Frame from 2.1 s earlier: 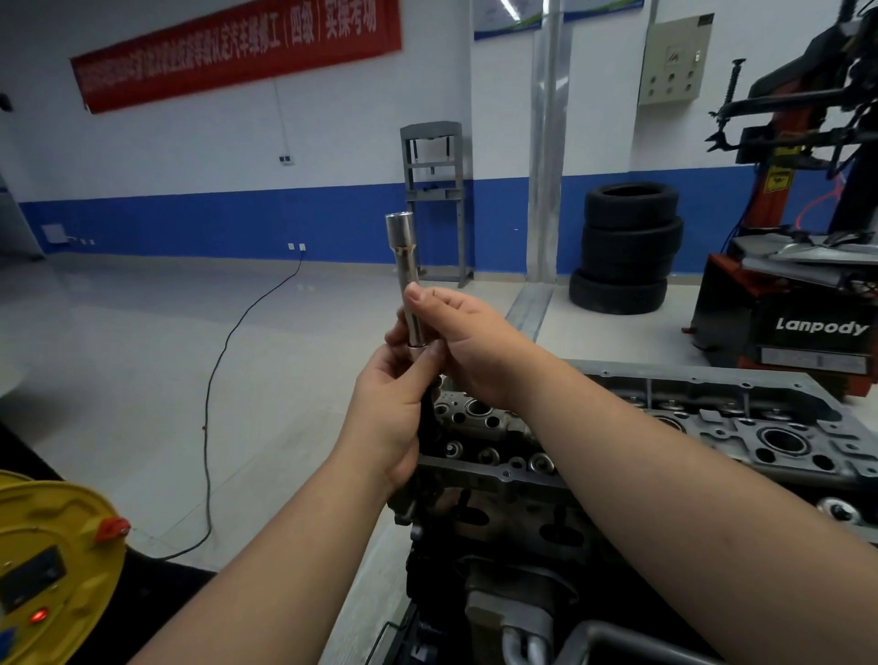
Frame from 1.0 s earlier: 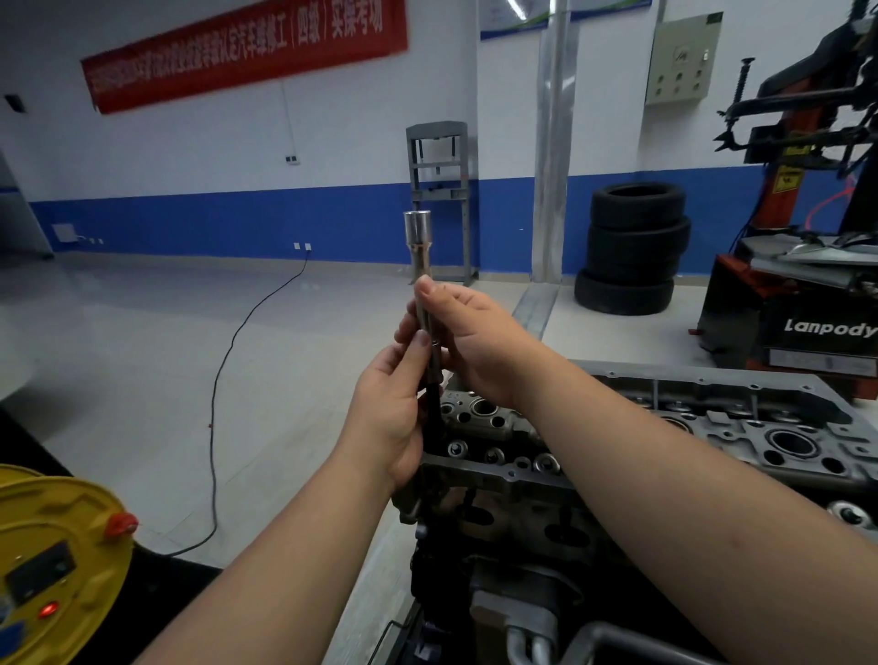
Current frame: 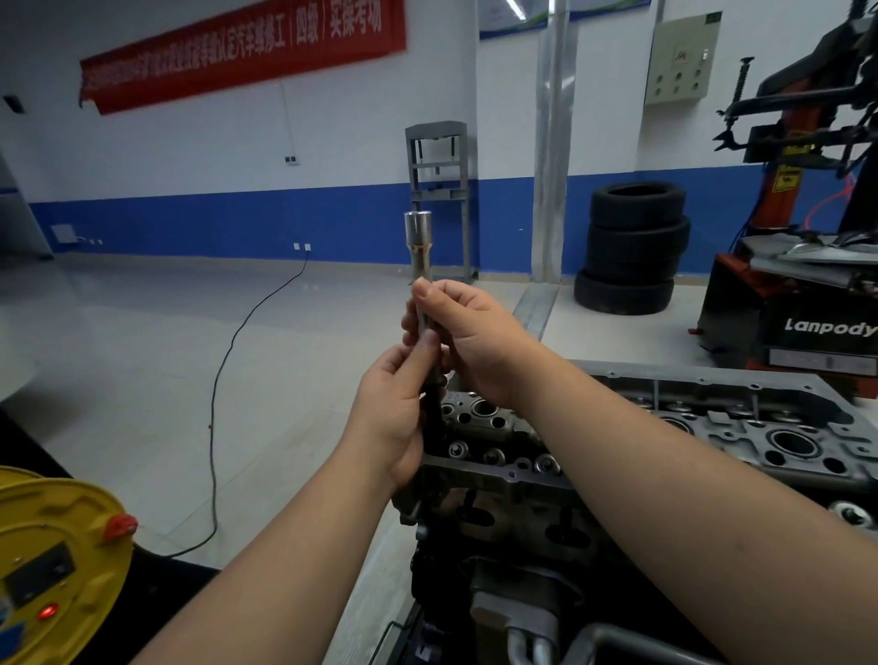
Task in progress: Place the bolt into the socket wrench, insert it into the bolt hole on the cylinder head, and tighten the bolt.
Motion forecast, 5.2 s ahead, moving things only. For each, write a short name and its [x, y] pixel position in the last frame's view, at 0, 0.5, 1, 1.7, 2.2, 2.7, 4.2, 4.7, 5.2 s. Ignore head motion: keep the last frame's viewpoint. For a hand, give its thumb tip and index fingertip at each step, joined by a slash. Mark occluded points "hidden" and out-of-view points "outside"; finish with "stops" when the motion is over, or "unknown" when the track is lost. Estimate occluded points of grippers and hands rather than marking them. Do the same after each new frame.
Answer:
left hand: [431, 330]/[452, 340] [428, 330]/[456, 332] [428, 324]/[456, 334] [419, 332]/[461, 337] [424, 334]/[459, 337] [412, 330]/[462, 334] [423, 330]/[462, 335] [410, 327]/[458, 332] [414, 329]/[464, 331]
right hand: [411, 285]/[407, 312] [413, 282]/[407, 312] [411, 286]/[402, 313] [420, 277]/[390, 304] [420, 279]/[392, 306] [419, 279]/[394, 309] [421, 275]/[395, 304] stops

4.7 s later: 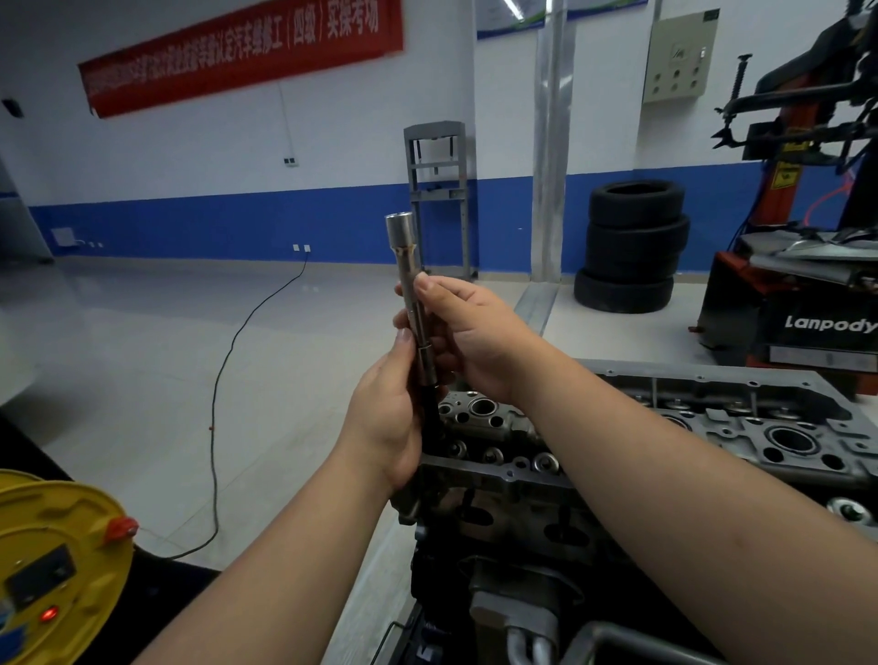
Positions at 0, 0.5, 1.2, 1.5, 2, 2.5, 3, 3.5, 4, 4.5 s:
left hand: [408, 326]/[456, 331] [412, 328]/[462, 330] [435, 338]/[436, 348] [413, 328]/[459, 334] [423, 333]/[447, 338] [428, 333]/[448, 339] [430, 336]/[436, 345] [425, 337]/[436, 348] [425, 332]/[443, 349] [427, 333]/[446, 340]

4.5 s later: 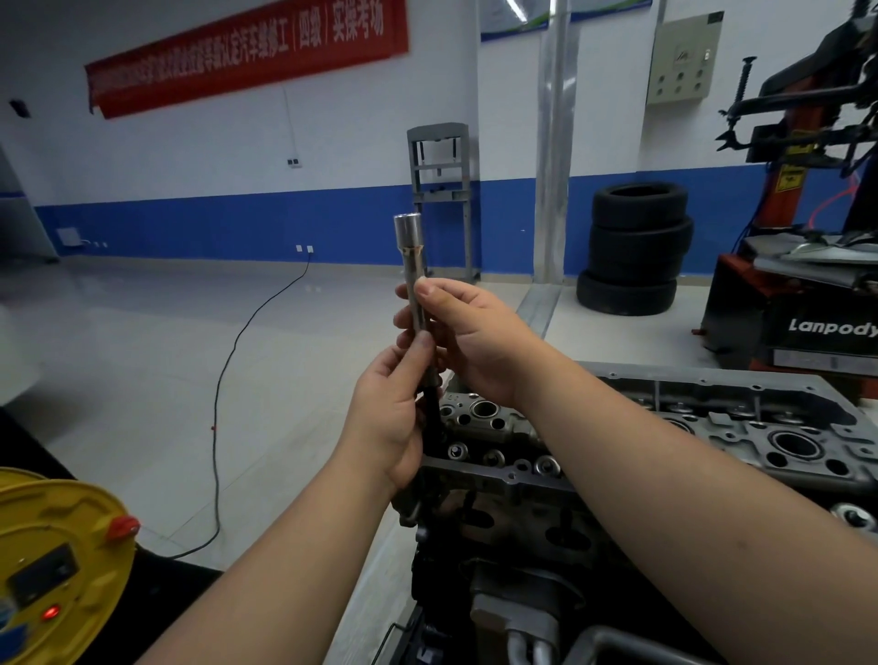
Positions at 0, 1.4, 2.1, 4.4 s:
chrome socket extension bar with black bit: [423, 333] [408, 338] [368, 264] hidden
left hand: [428, 335]/[447, 342] [430, 322]/[444, 356] [398, 244]/[410, 287] unknown
right hand: [416, 287]/[396, 299] [429, 277]/[408, 318] [413, 426]/[420, 396] unknown

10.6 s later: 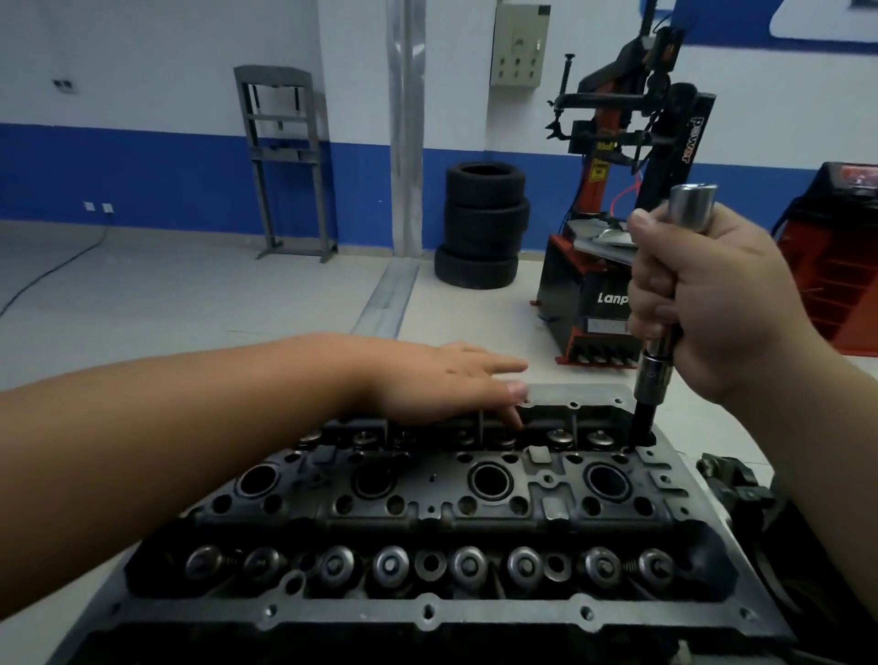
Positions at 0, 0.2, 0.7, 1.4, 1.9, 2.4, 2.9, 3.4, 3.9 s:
left hand: [524, 390]/[521, 432] [462, 378]/[436, 443] [452, 415]/[443, 401] [350, 403]/[367, 399] [348, 408]/[354, 409] [270, 361]/[285, 413] [260, 398]/[280, 366] [324, 375]/[326, 382] [652, 390]/[632, 363]
right hand: [633, 215]/[655, 236] [638, 213]/[661, 233] [628, 214]/[643, 236] [635, 212]/[655, 232] [631, 210]/[650, 230] [633, 210]/[652, 230] [637, 212]/[651, 230] [704, 152]/[660, 237] [695, 191]/[689, 237]

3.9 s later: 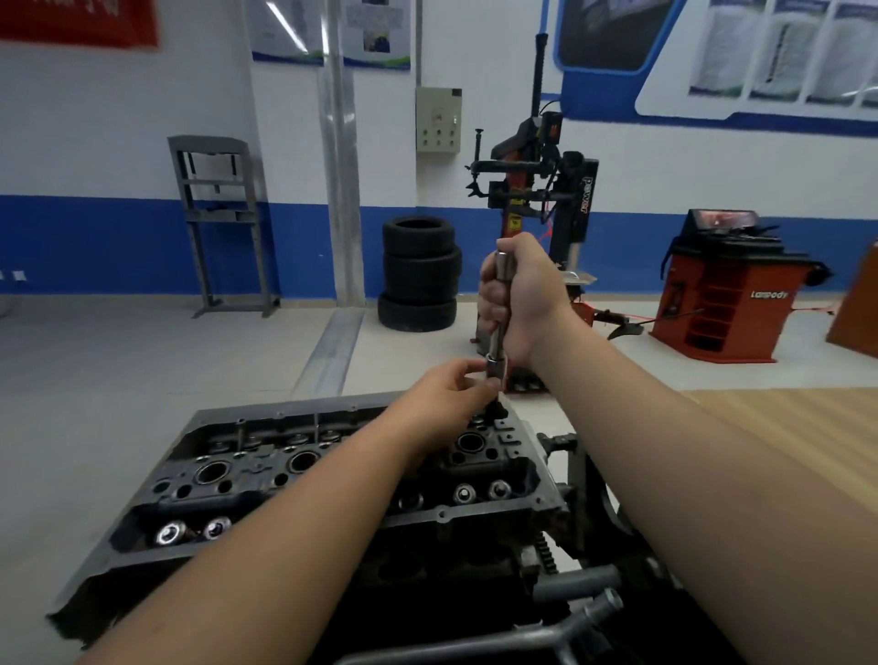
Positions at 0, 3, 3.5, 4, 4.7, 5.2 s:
ratchet wrench with red handle: hidden hidden [770, 350] [616, 249] [616, 225] [592, 232]

